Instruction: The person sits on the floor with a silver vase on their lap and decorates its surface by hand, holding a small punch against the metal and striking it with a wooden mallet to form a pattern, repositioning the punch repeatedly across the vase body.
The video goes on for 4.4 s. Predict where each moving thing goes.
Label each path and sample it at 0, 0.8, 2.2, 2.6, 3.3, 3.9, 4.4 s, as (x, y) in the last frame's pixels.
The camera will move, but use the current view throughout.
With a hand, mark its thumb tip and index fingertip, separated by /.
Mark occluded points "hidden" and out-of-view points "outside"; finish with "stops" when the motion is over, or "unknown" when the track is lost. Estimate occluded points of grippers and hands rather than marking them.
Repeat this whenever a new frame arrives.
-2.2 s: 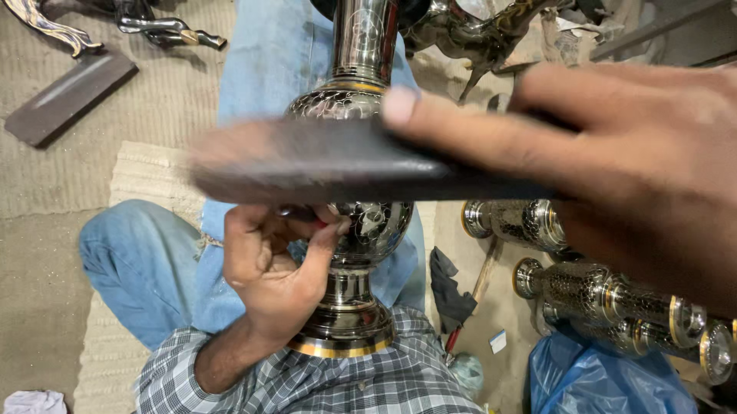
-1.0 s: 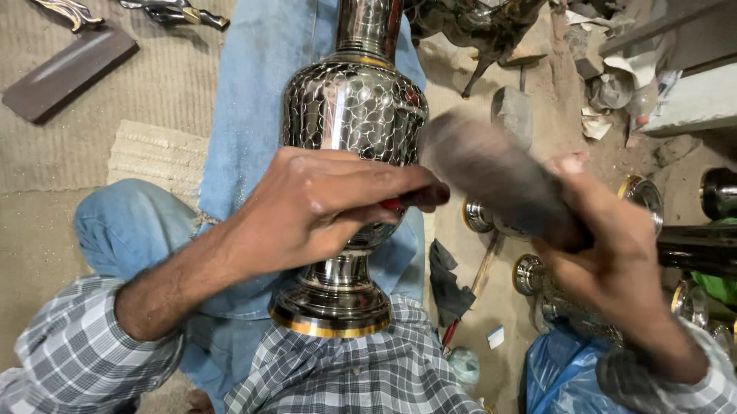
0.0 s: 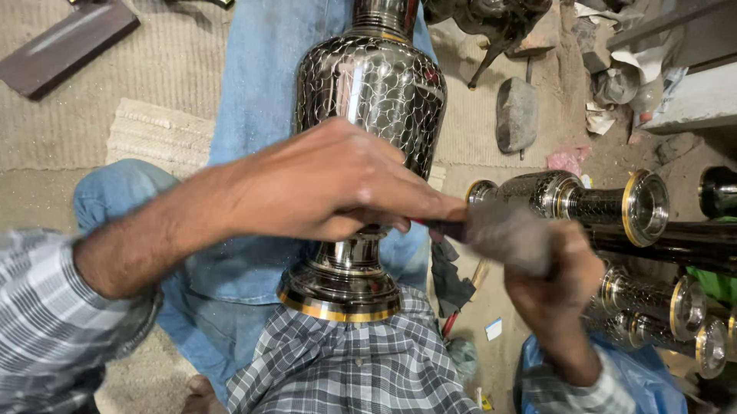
dark wooden mallet: (512, 239) (461, 137) (573, 157) (595, 191) (550, 294) (592, 288) (602, 305)
small red metal punch: (442, 225) (348, 173) (410, 183) (446, 205) (449, 254) (444, 236) (435, 246)
left hand: (383, 193)/(464, 205) (350, 179)/(357, 138) (396, 190)/(421, 161) (405, 192)/(468, 182) (399, 234)/(477, 244) (411, 233)/(474, 230) (391, 218)/(462, 231)
right hand: (519, 247)/(553, 243) (590, 188)/(534, 80) (587, 215)/(613, 154) (539, 247)/(587, 197) (511, 259)/(519, 269) (524, 260)/(573, 263) (519, 255)/(543, 254)

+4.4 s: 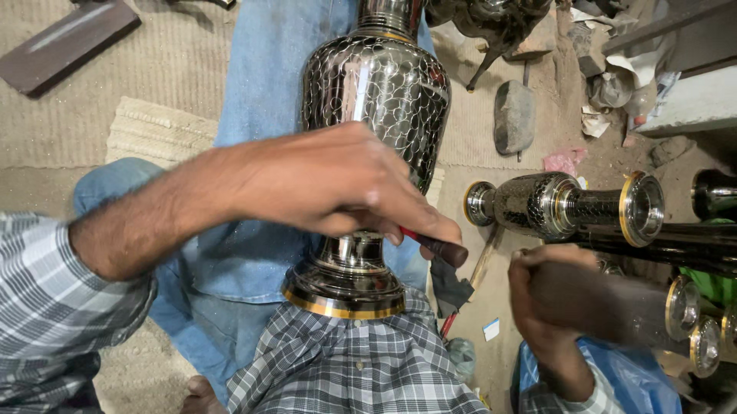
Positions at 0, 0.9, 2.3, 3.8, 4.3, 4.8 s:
dark wooden mallet: (599, 305) (510, 214) (381, 183) (418, 188) (360, 157) (484, 147)
small red metal punch: (435, 245) (426, 218) hidden hidden hidden (383, 195)
left hand: (391, 217)/(462, 230) (369, 215)/(418, 204) (323, 217)/(275, 180) (328, 217)/(300, 192) (322, 219)/(315, 205) (343, 213)/(371, 182)
right hand: (517, 255)/(540, 254) (549, 246)/(582, 203) (528, 192)/(400, 157) (552, 195)/(455, 151) (564, 199)/(519, 132) (548, 231)/(561, 121)

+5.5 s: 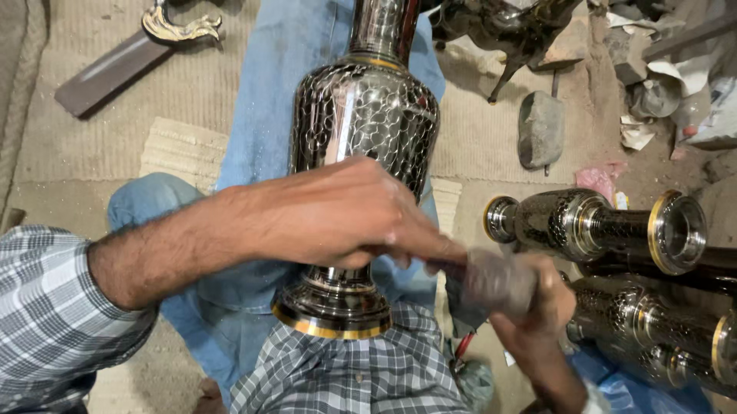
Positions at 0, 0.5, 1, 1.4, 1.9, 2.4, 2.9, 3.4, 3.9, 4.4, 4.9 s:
dark wooden mallet: (501, 283) (487, 295) (475, 192) (442, 211) (599, 241) (531, 238) (593, 216) (581, 172) (619, 223) (500, 266) (524, 249)
small red metal punch: (443, 265) (433, 280) (332, 205) (374, 220) (423, 237) (401, 199) (409, 228) (380, 221) (410, 236) (418, 260) (332, 197)
left hand: (394, 238)/(466, 254) (384, 244)/(437, 272) (357, 216)/(335, 186) (352, 223)/(344, 203) (377, 234)/(422, 224) (388, 223)/(416, 181) (381, 235)/(415, 214) (376, 234)/(385, 211) (375, 237)/(406, 220) (352, 232)/(414, 241) (349, 216)/(340, 173)
right hand: (488, 283)/(530, 264) (473, 288)/(516, 278) (502, 238)/(543, 198) (557, 221)/(495, 199) (552, 288)/(570, 250) (525, 260)/(588, 236) (558, 253)/(603, 212) (578, 239)/(640, 147) (574, 265)/(606, 222) (536, 272)/(538, 250) (390, 252)/(408, 241)

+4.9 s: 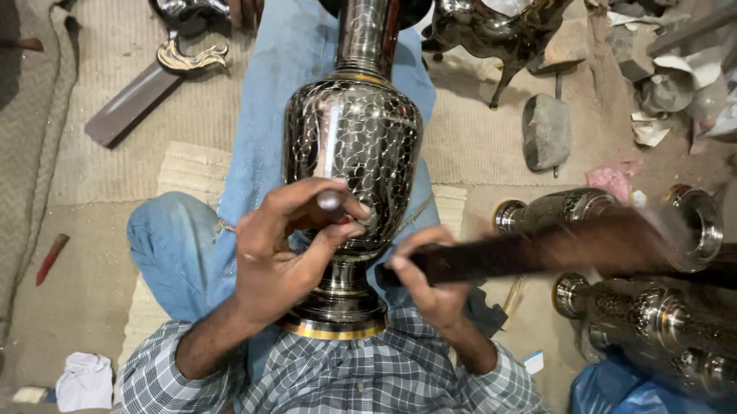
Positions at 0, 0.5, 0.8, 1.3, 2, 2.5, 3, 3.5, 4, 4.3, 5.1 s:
dark wooden mallet: (530, 251) (481, 186) (427, 222) (386, 238) (335, 256) (426, 216) (465, 202) (564, 251) (524, 281) (486, 298) (535, 214)
small red metal punch: (332, 206) (357, 224) hidden hidden hidden hidden hidden (403, 249) (414, 264) (415, 281) (349, 226)
left hand: (350, 224)/(337, 183) (353, 238)/(366, 204) (323, 246)/(348, 217) (317, 255)/(306, 229) (308, 255)/(280, 219) (333, 233)/(309, 211) (347, 232)/(358, 212) (354, 249)/(406, 235) (342, 235)/(422, 248) (352, 248)/(427, 268) (349, 235)/(354, 205)
right hand: (396, 259)/(413, 247) (477, 263)/(540, 209) (513, 249)/(502, 219) (523, 239)/(441, 219) (525, 235)/(447, 198) (568, 245)/(478, 183) (537, 257)/(538, 177) (505, 272)/(551, 250) (479, 283)/(506, 269) (458, 300)/(502, 277) (501, 269)/(596, 248)

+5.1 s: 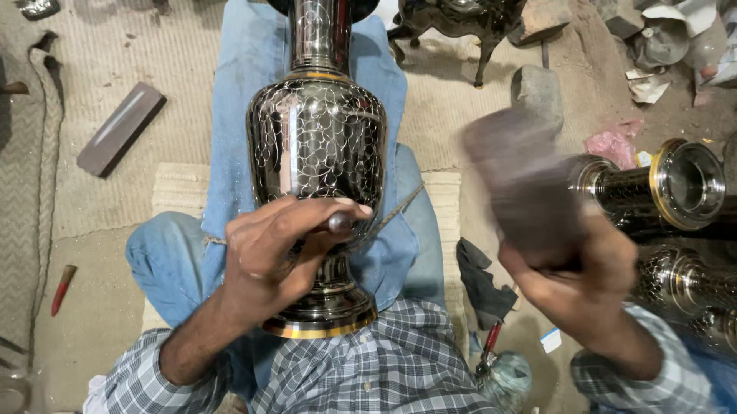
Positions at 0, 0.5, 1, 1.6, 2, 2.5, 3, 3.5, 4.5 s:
dark wooden mallet: (524, 190) (395, 234) (400, 245) (405, 236) (429, 219) (514, 235) (498, 295) (547, 316) (476, 261)
small red metal punch: (339, 224) hidden hidden hidden hidden (402, 245) (408, 274) (405, 276) (421, 229)
left hand: (341, 233)/(339, 204) (317, 251)/(311, 236) (322, 251)/(275, 233) (309, 252)/(281, 230) (324, 251)/(341, 228) (336, 249)/(404, 224) (367, 245)/(432, 257) (375, 280)/(430, 276) (365, 212)/(430, 223)
right hand: (499, 250)/(585, 217) (497, 237)/(438, 204) (549, 251)/(468, 218) (520, 238)/(443, 211) (520, 247)/(488, 200) (479, 265)/(496, 244) (452, 285)/(461, 282) (461, 294)/(507, 290) (435, 280)/(448, 273)

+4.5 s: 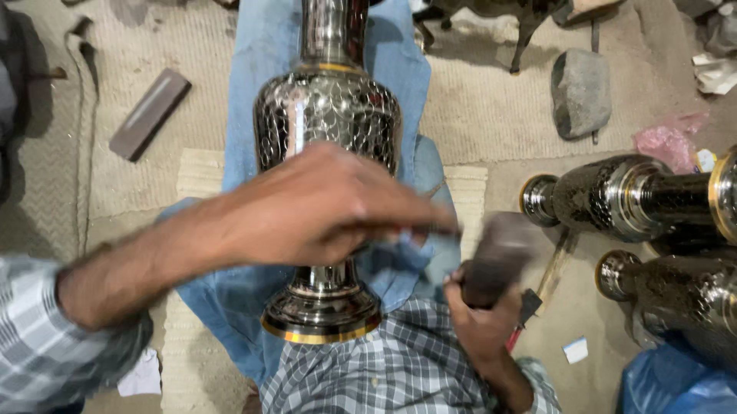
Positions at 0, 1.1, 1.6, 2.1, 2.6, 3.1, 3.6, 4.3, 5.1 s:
dark wooden mallet: (497, 262) (607, 328) (531, 264) (507, 283) (473, 280) (502, 268) (529, 289) (493, 234) (494, 189)
small red metal punch: (435, 230) (405, 213) (425, 236) (423, 259) (417, 269) (427, 252) (428, 253) (439, 220) (380, 199)
left hand: (379, 209)/(445, 225) (387, 235)/(423, 194) (395, 245)/(445, 222) (398, 263)/(448, 258) (386, 267)/(436, 270) (396, 259)/(450, 248) (395, 248)/(403, 254) (355, 229)/(443, 201) (356, 214)/(377, 180)
right hand: (452, 278)/(466, 273) (527, 292)/(643, 307) (470, 282)/(497, 272) (451, 281)/(467, 277) (453, 288)/(482, 274) (450, 284)/(503, 265) (458, 280)/(478, 279) (477, 266)/(496, 251) (533, 243)/(552, 181)

